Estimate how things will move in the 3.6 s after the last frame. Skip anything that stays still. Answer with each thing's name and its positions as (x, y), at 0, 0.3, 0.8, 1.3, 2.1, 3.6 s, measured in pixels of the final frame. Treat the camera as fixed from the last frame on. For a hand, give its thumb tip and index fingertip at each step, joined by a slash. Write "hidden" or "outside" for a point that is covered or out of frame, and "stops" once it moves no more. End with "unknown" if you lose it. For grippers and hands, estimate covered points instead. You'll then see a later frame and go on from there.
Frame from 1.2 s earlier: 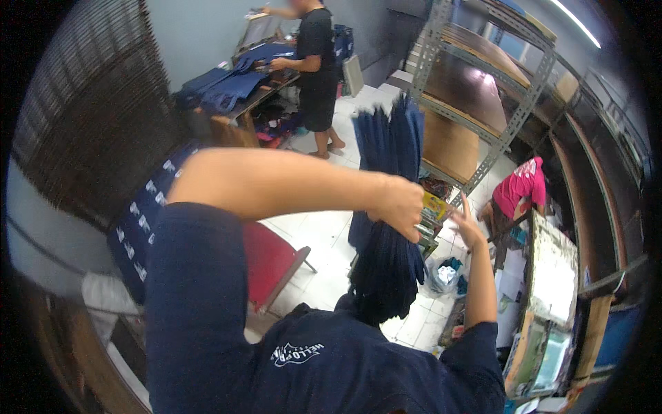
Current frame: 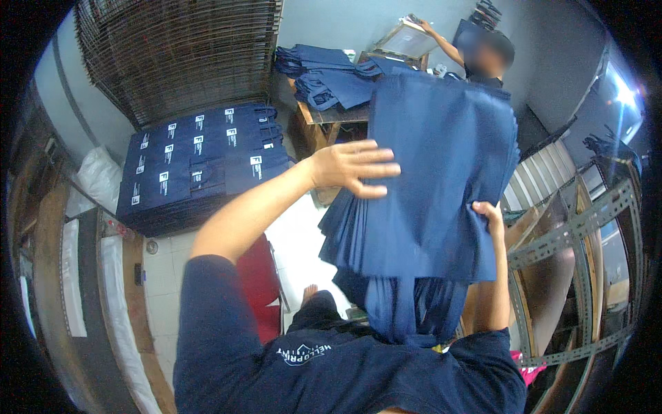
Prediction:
stack of plain navy tote bags: (429, 191) (428, 141) (384, 69) (339, 7) (319, 58) (317, 59)
left hand: (367, 178)/(379, 188) (305, 175)/(299, 149) (219, 273)/(206, 271) (275, 279)/(257, 285) (285, 263)/(262, 271) (317, 280)/(306, 294)
right hand: (478, 200)/(472, 194) (464, 134)/(460, 132) (408, 57)/(406, 57) (362, 1)/(372, 14) (335, 53)/(347, 71) (354, 85)/(366, 87)

